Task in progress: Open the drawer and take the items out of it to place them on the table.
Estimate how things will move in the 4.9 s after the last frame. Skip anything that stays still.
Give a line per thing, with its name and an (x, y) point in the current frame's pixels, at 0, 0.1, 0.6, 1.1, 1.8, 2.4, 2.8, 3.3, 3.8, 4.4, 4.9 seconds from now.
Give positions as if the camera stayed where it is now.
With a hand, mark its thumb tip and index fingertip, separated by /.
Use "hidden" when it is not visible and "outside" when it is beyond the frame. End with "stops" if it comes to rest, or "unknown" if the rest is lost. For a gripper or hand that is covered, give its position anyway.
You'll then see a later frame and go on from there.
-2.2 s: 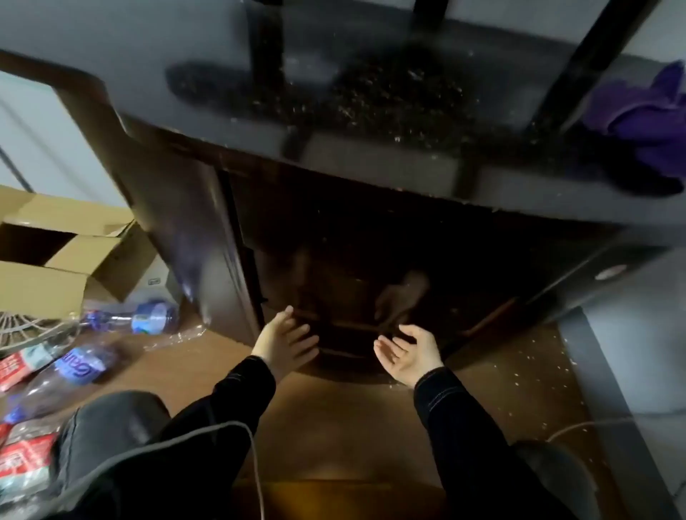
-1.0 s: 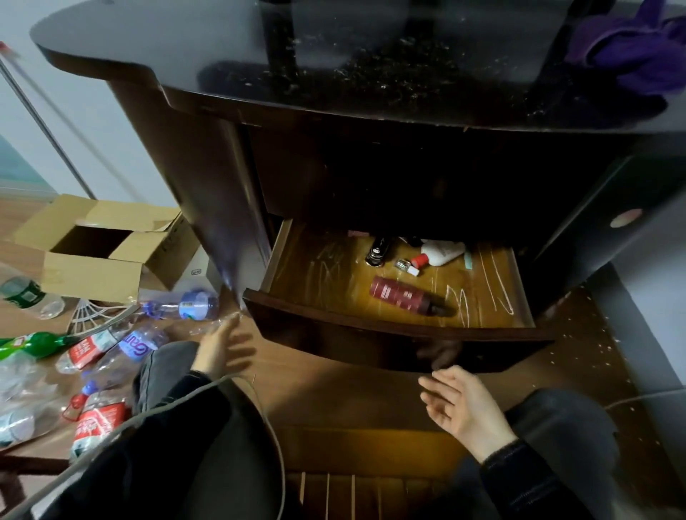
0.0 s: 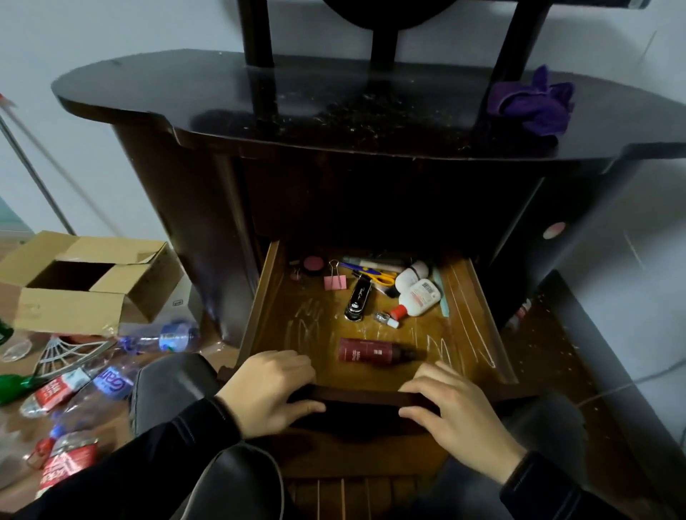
dark red spray bottle: (372, 351) (372, 351) (372, 351) (368, 349) (350, 283) (338, 281) (341, 281) (337, 257) (239, 18) (253, 35) (253, 42)
white bottle with red cap: (418, 298) (418, 298) (418, 298) (418, 298) (418, 298) (410, 312) (410, 305) (434, 272) (350, 98) (294, 87) (288, 91)
left hand: (327, 400)/(306, 388) (328, 414)/(306, 400) (339, 363)/(324, 375) (337, 348)/(334, 355) (357, 314)/(348, 301) (350, 304)/(334, 292) (349, 304)/(334, 291) (365, 284)/(351, 271) (276, 32)/(257, 29) (267, 55)/(266, 49) (260, 63)/(227, 36)
right hand: (398, 405)/(397, 392) (404, 416)/(400, 402) (396, 387)/(395, 391) (380, 392)/(383, 372) (421, 294)/(418, 293) (427, 317)/(403, 297) (406, 317)/(409, 292) (401, 271)/(405, 258) (324, 79)/(341, 94) (294, 82)/(298, 71) (294, 90)/(306, 71)

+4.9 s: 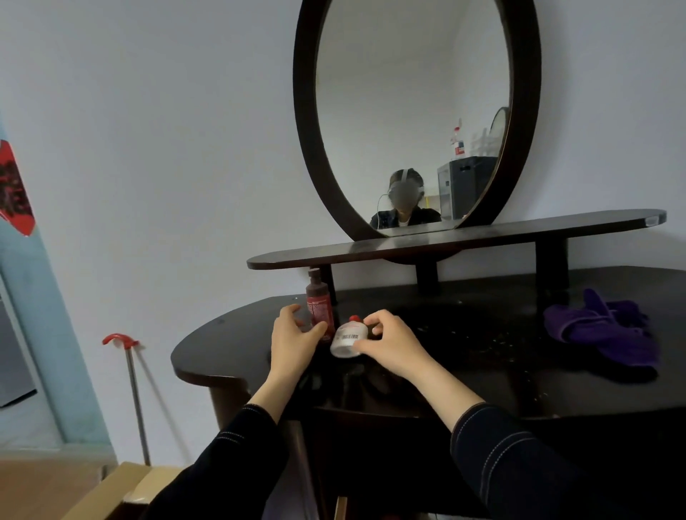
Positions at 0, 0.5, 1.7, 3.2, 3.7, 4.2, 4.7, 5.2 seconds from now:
white oval case with dark stripe: outside outside outside outside outside (381, 486) (395, 340) (392, 358)
black stapler: outside outside outside outside outside (483, 458) (445, 345) (443, 343)
left hand: (324, 323)/(300, 306) outside outside outside outside (391, 493)/(385, 473) (402, 344)/(388, 336) (415, 372)/(404, 356)
right hand: (353, 343)/(363, 323) (444, 479)/(435, 488) outside outside outside (477, 495)/(490, 458) (451, 359)/(458, 339) (446, 363)/(450, 342)

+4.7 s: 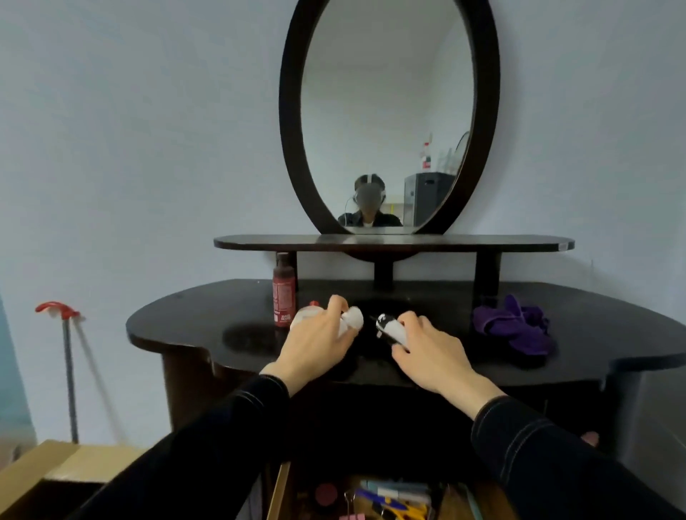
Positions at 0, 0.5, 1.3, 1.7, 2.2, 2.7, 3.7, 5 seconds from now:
white oval case with dark stripe: (349, 322) (346, 338) (341, 319) stops
black stapler: (391, 329) (391, 327) (370, 322) (360, 317) stops
small clear nail polish bottle: outside outside outside outside outside outside outside (292, 337)
black and silver makeup brush: outside outside outside outside outside outside outside (356, 342)
left hand: (356, 322)/(345, 314) (364, 346)/(356, 334) (342, 328)/(337, 321) (330, 327)/(325, 331) outside outside outside (301, 348)/(294, 344)
right hand: (395, 339)/(403, 324) (390, 342)/(395, 325) (363, 330)/(370, 314) (382, 335)/(384, 337) outside/(423, 517) outside outside/(426, 506) (372, 331)/(370, 330)

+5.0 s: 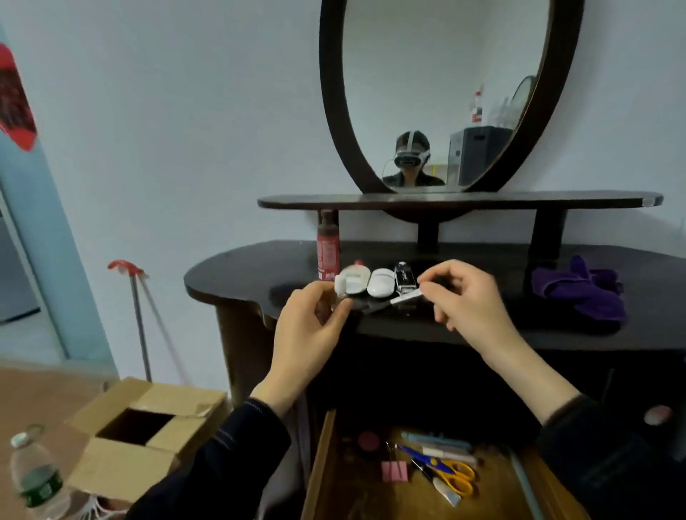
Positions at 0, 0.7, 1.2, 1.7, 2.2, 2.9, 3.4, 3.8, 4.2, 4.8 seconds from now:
small clear nail polish bottle: (339, 291) (344, 293) (359, 290) stops
flat pale mint pen: (524, 485) (524, 485) (524, 485) (524, 485) (524, 485) (507, 472) (456, 472) (400, 472) (403, 449) (409, 451)
blue and yellow scissors: (445, 469) (445, 469) (445, 469) (445, 469) (445, 469) (445, 469) (445, 469) (445, 469) (435, 462) (466, 483)
left hand: (348, 302)/(341, 298) (347, 294)/(338, 294) (345, 312)/(348, 307) (403, 464)/(403, 465) (436, 516)/outside (430, 519)/outside (440, 490)/(441, 511) (405, 456)/(405, 473) (417, 471)/(411, 479) (416, 473)/(411, 481)
right hand: (421, 287)/(420, 286) (411, 300)/(413, 302) (426, 293)/(432, 282) (468, 466)/(461, 451) (493, 510)/(508, 477) (500, 505)/(515, 513) (460, 487)/(468, 496) (452, 492)/(452, 491) (456, 475)/(450, 462) (491, 512)/(494, 517)

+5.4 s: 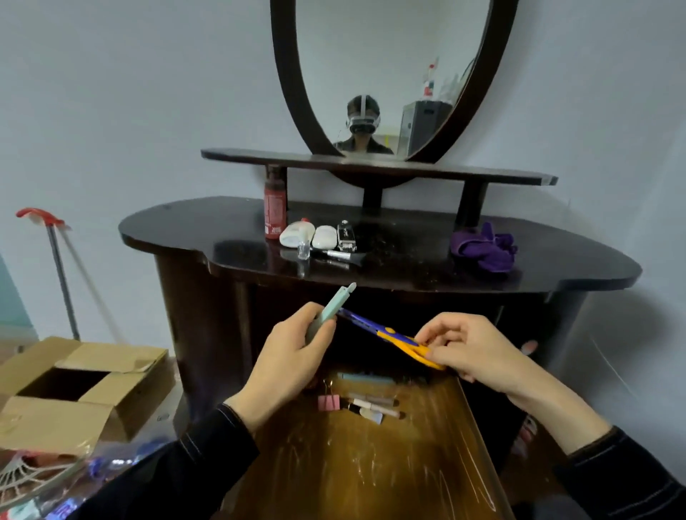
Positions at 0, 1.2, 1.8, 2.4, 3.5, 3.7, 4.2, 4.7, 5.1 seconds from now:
flat pale mint pen: (331, 309) (421, 224) (401, 242) (384, 242) stops
blue and yellow scissors: (394, 339) (404, 244) (383, 242) (376, 242) (371, 246) stops
cosmetic tube with black cap: (364, 413) hidden hidden hidden (355, 413) (352, 420) (315, 410) stops
slim pink tube with white cap: (375, 407) (375, 407) (375, 407) (375, 407) (375, 407) (375, 407) (359, 414) stops
slim taupe cosmetic tube: (375, 400) (375, 400) (375, 400) (375, 400) (375, 400) (375, 400) (359, 410) stops
left hand: (332, 321)/(334, 329) (404, 230)/(396, 236) (390, 247)/(382, 255) (375, 235)/(367, 243) (328, 424)/(329, 434) (346, 424)/(344, 424) (320, 418)/(324, 411) stops
right hand: (426, 356)/(416, 348) (416, 224)/(404, 228) (408, 235)/(409, 237) (414, 244)/(406, 233) (355, 416)/(359, 407) (343, 411)/(347, 419) (364, 420)/(365, 399) (362, 428)/(364, 411) (363, 420)/(365, 415)

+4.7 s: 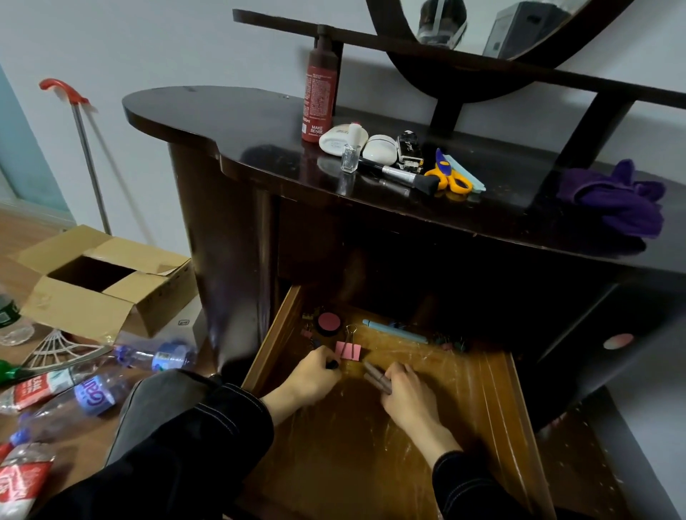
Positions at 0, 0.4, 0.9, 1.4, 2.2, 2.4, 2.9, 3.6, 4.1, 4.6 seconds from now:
cosmetic tube with black cap: (331, 365) (331, 364) (335, 367) (357, 214) (395, 154) (394, 157) (393, 175) (392, 190) (383, 188) (383, 188)
slim pink tube with white cap: (376, 383) (378, 379) (404, 381) (465, 179) (472, 172) stops
slim taupe cosmetic tube: (377, 373) (382, 370) (413, 368) (514, 160) (491, 146) (513, 153) (489, 175) stops
left hand: (340, 370)/(340, 360) (338, 368)/(341, 360) (344, 370)/(351, 359) (382, 207)/(396, 206) (421, 150)/(415, 166) (420, 154)/(412, 172) (427, 135)/(411, 161) (406, 186)/(432, 177) (379, 203)/(400, 187) (338, 357)/(344, 361)
right hand: (382, 389)/(387, 372) (385, 382)/(388, 377) (400, 369)/(394, 366) (483, 176)/(474, 198) (487, 144)/(486, 177) (511, 155)/(504, 164) (504, 162)/(491, 161) (510, 164)/(494, 166) (526, 177)/(536, 162) (436, 363)/(426, 353)

